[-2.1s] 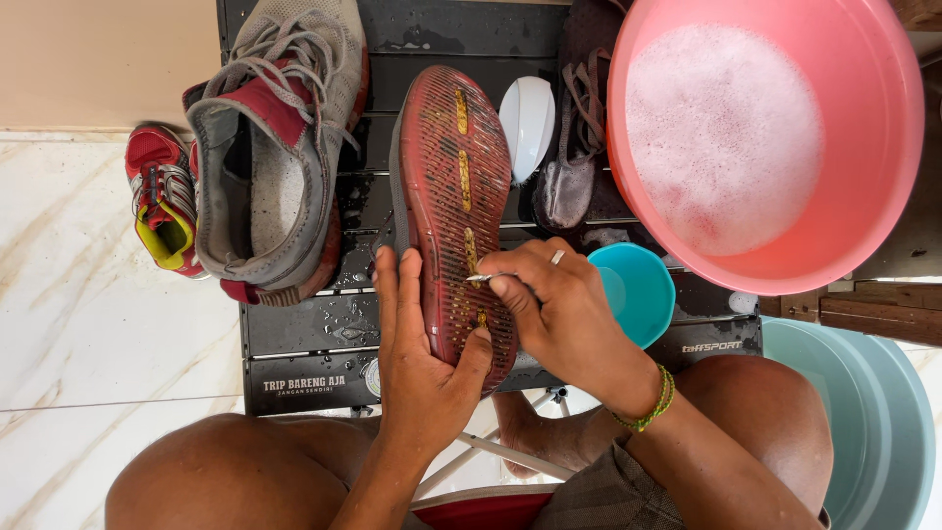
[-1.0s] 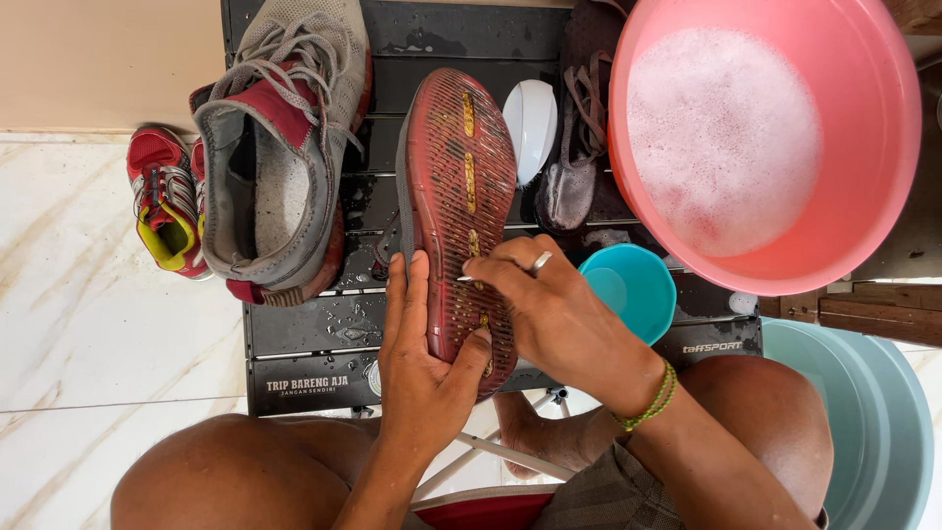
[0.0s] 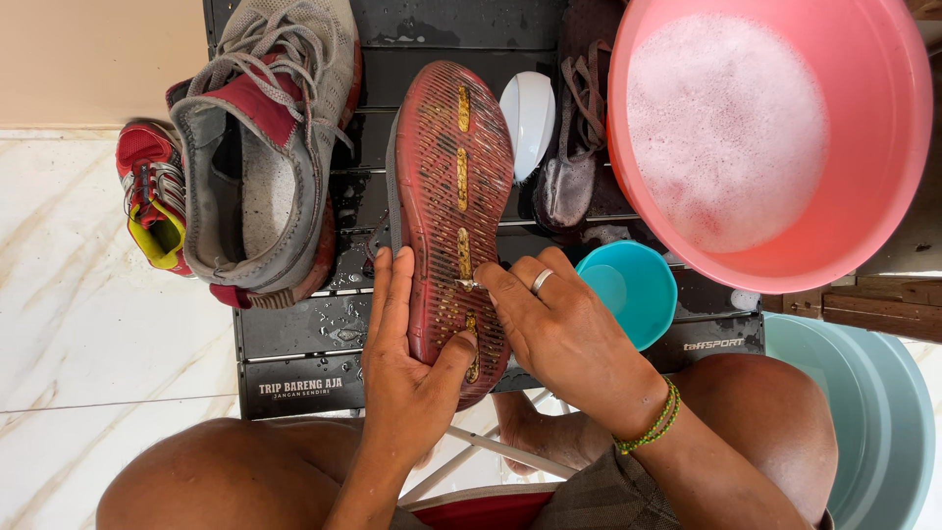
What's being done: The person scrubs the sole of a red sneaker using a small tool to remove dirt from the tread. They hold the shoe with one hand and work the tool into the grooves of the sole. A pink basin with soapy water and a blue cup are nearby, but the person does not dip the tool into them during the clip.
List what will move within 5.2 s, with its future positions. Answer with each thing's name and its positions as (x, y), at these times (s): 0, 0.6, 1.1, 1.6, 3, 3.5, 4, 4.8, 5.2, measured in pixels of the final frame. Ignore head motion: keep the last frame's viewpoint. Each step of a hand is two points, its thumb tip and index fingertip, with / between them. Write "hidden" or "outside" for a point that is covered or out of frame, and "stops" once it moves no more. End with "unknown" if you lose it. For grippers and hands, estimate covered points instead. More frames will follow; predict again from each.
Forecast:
small metal pick tool: (468, 283) (460, 286) (463, 285) (460, 283) (455, 301) (456, 302) (453, 305) (448, 300) (469, 294)
left hand: (463, 337)/(402, 252) (460, 337)/(402, 252) (462, 338)/(400, 255) (459, 337)/(400, 252) (434, 356)/(403, 264) (433, 356)/(401, 267) (434, 357)/(403, 268) (441, 360)/(422, 269) (430, 354)/(401, 263)
right hand: (498, 295)/(473, 267) (476, 302)/(472, 291) (478, 297)/(482, 295) (475, 296)/(479, 293) (470, 312)/(482, 317) (475, 313)/(473, 308) (469, 314)/(474, 321) (465, 316)/(465, 303) (485, 307)/(474, 284)

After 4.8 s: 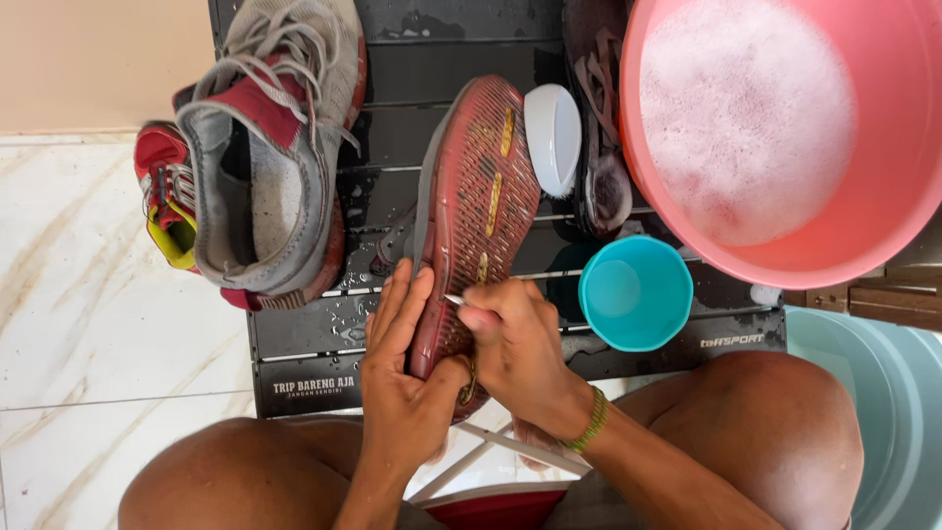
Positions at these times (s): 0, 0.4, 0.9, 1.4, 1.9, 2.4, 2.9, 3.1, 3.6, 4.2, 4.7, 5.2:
small metal pick tool: (456, 300) (477, 294) (464, 294) (457, 295) (448, 293) (460, 289) (452, 288) (458, 290) (468, 290) (455, 289) (437, 288) (457, 291)
left hand: (451, 361)/(430, 270) (439, 355)/(409, 264) (439, 356)/(409, 265) (432, 356)/(407, 265) (434, 351)/(410, 265) (438, 352)/(412, 263) (438, 351)/(414, 263) (443, 352)/(417, 263) stops
right hand: (474, 317)/(474, 303) (494, 307)/(482, 284) (486, 305)/(481, 298) (476, 307)/(475, 301) (471, 303)/(461, 292) (469, 295)/(473, 297) (468, 297)/(475, 304) (463, 295)/(473, 302) (479, 298)/(482, 294) (470, 294)/(475, 301) (455, 292)/(449, 296) (477, 296)/(469, 297)

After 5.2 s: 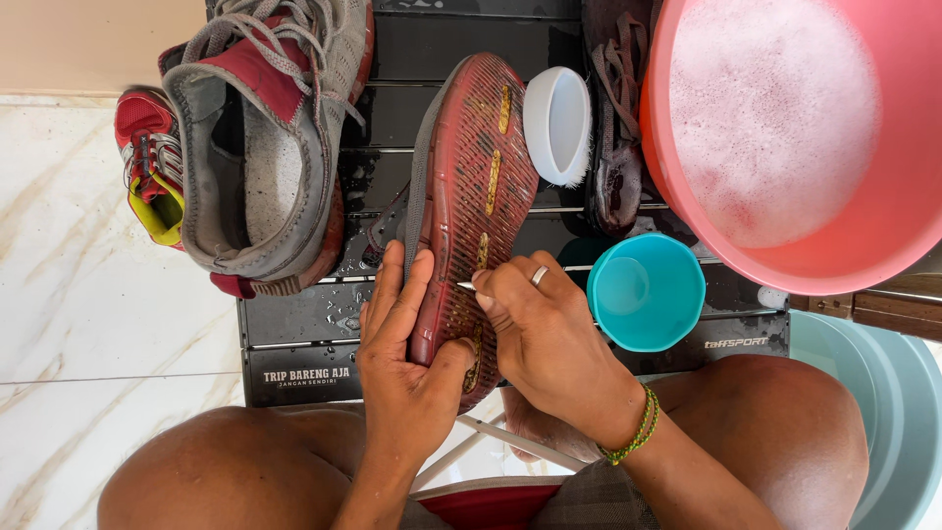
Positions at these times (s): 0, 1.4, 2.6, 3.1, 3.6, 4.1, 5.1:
gray sneaker with red treaded sole: (467, 225) (457, 233) (468, 230) (488, 182) (514, 149) (466, 150) (481, 131)
small metal pick tool: (467, 286) (491, 281) (498, 286) (529, 246) (543, 246) (508, 287) (452, 305)
left hand: (455, 349)/(428, 253) (448, 327)/(404, 247) (531, 389)/(406, 276) (525, 361)/(385, 243) (527, 342)/(421, 225) (522, 313)/(377, 278) (487, 299)/(385, 247)
right hand: (488, 292)/(478, 292) (507, 291)/(490, 265) (497, 298)/(498, 277) (524, 267)/(535, 241) (533, 260)/(546, 232) (503, 305)/(510, 278) (478, 321)/(461, 283)

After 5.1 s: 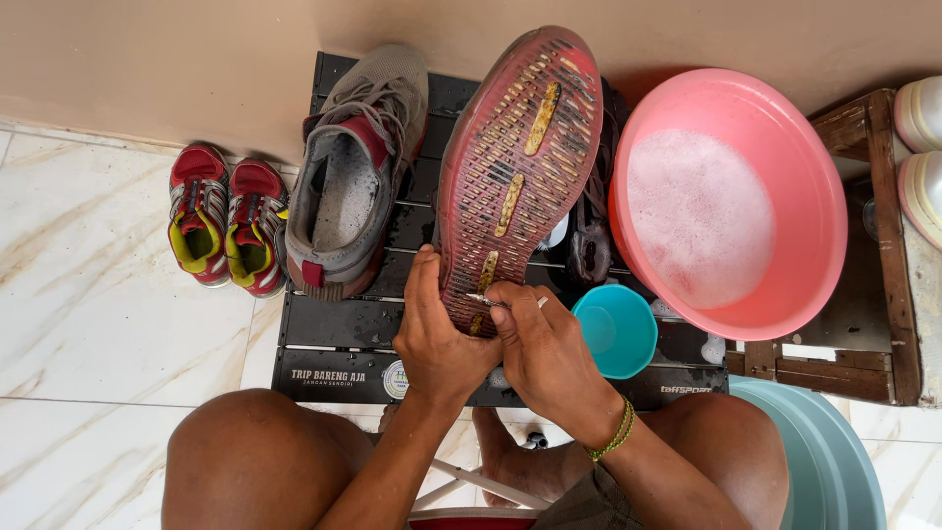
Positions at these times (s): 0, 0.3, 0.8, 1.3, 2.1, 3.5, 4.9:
left hand: (501, 303)/(436, 252) (485, 304)/(435, 253) (482, 297)/(436, 254) (484, 301)/(435, 252) (483, 294)/(438, 251) stops
right hand: (498, 311)/(488, 282) (483, 309)/(477, 298) (483, 306)/(479, 312) (485, 301)/(479, 313) (481, 294)/(477, 297) (484, 301)/(487, 299) (485, 291)/(485, 292)

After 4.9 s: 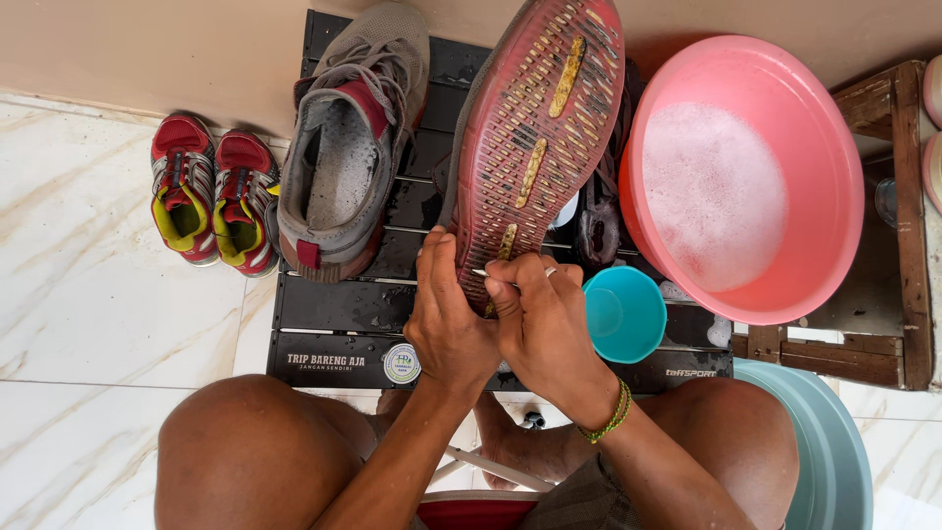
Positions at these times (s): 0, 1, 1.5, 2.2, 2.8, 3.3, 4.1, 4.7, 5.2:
gray sneaker with red treaded sole: (531, 149) (533, 152) (538, 151) (532, 150) (538, 146) (559, 160) (527, 156) (512, 165) (508, 166)
small metal pick tool: (481, 272) (500, 270) (484, 267) (497, 263) (517, 256) (533, 252) (534, 241) (535, 241) (539, 234)
left hand: (492, 276)/(449, 234) (516, 276)/(451, 232) (498, 275)/(453, 236) (515, 270)/(452, 229) (534, 286)/(466, 221) (477, 216)/(484, 216) (513, 265)/(490, 205) (532, 281)/(447, 203) (518, 266)/(452, 193)
right hand: (491, 273)/(492, 274) (514, 279)/(509, 265) (498, 274)/(492, 262) (514, 271)/(508, 259) (541, 255)/(529, 250) (551, 252)/(544, 247) (549, 245)/(544, 237) stops

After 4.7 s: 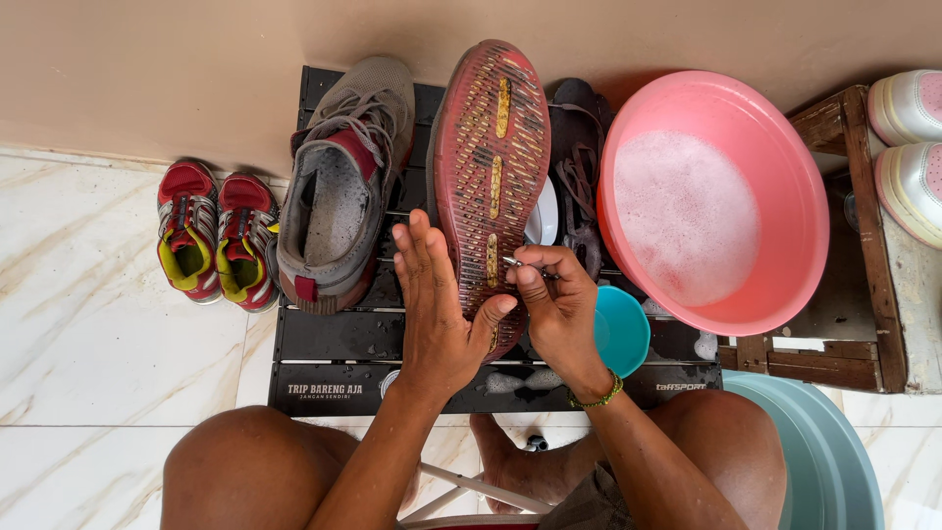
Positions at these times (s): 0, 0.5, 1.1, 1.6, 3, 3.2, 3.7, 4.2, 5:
small metal pick tool: (514, 262) (517, 256) (526, 259) (500, 287) (487, 277) (489, 276) (480, 271) (485, 261) (494, 252)
left hand: (512, 299)/(429, 231) (498, 286)/(433, 222) (505, 291)/(429, 222) (488, 290)/(423, 230) (486, 289)/(434, 228) (484, 288)/(430, 229) (482, 287)/(435, 229) (493, 281)/(447, 217) (488, 273)/(448, 198)
right hand: (526, 264)/(522, 256) (526, 263)/(524, 253) (520, 266)/(523, 249) (504, 283)/(493, 271) (499, 271)/(488, 268) (504, 270)/(495, 268) (495, 262)/(482, 259) (501, 259)/(491, 256) (510, 250)/(498, 245)

